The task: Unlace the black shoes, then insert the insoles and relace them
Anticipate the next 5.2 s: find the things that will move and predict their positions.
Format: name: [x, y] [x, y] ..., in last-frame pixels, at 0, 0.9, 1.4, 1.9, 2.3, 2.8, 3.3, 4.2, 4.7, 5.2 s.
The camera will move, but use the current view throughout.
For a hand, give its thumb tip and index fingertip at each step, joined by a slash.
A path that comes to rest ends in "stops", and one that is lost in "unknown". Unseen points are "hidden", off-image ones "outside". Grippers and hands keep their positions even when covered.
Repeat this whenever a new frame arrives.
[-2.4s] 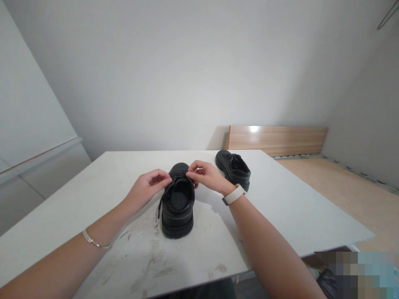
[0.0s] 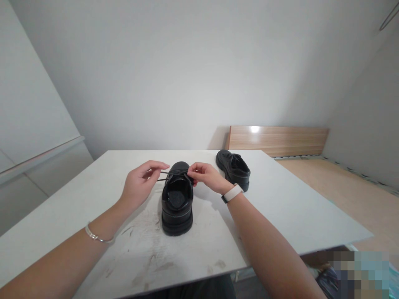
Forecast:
left hand: [163, 170]/[167, 169] [173, 177]/[173, 178] [169, 171]/[169, 174] [173, 174]/[171, 177] [170, 172]/[166, 172] [172, 176]/[166, 184] [164, 171]/[166, 191] [171, 173]/[171, 175] [170, 176]/[168, 173] [169, 174]/[163, 173]
right hand: [187, 174]/[189, 175] [188, 174]/[190, 175] [189, 167]/[192, 164] [196, 171]/[195, 166] [196, 161]/[197, 159] [195, 169]/[198, 173] [202, 153]/[195, 167] [191, 173]/[192, 174] [190, 172]/[191, 166] [193, 176]/[190, 171]

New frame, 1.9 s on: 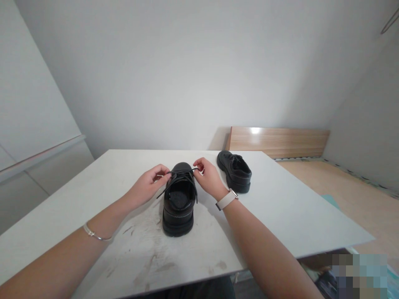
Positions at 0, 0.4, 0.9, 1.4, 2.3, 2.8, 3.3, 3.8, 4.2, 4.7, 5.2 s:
left hand: [173, 175]/[171, 177] [170, 172]/[166, 172] [172, 177]/[166, 184] [164, 172]/[165, 191] [171, 174]/[171, 176] [170, 176]/[168, 174] [169, 174]/[163, 173] [172, 177]/[168, 181] [160, 167]/[160, 175] [158, 165]/[157, 170] [152, 160]/[153, 168]
right hand: [196, 172]/[195, 166] [196, 162]/[197, 160] [195, 169]/[198, 173] [202, 154]/[195, 168] [190, 173]/[192, 174] [190, 172]/[191, 167] [193, 177]/[190, 172] [197, 167]/[195, 166] [197, 161]/[202, 164] [213, 149]/[210, 154] [195, 165]/[186, 172]

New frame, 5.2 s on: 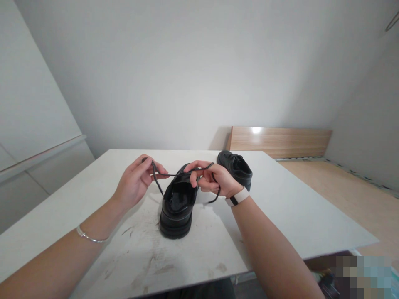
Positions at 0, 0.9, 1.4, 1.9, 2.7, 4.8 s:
black shoelace: [179, 174] [183, 181] [180, 184] [181, 182] [179, 178] [113, 194]
left hand: [153, 158]/[153, 167] [176, 176]/[181, 174] [172, 174]/[172, 170] [172, 172]/[172, 175] [166, 174]/[163, 176] [122, 176]/[115, 184]
right hand: [197, 164]/[187, 171] [192, 166]/[194, 172] [188, 173]/[189, 176] [191, 167]/[190, 169] [196, 175]/[199, 176] [176, 200]/[177, 180]

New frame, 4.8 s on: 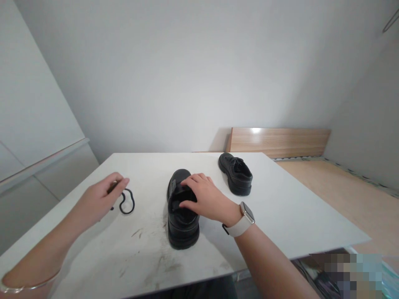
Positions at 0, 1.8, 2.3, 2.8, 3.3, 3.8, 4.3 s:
black leather shoe: [182, 210] [184, 213] [182, 212] [182, 210] [183, 209] [185, 206] [163, 200]
black shoelace: [125, 200] [135, 189] stops
grey insole: hidden hidden [170, 178] [144, 192] [121, 204] stops
right hand: [181, 204]/[181, 185] [184, 180]/[183, 180] [186, 178]/[186, 176] [186, 177]/[185, 176] [186, 177]/[184, 178] [190, 174]/[191, 183] [199, 168]/[188, 166]

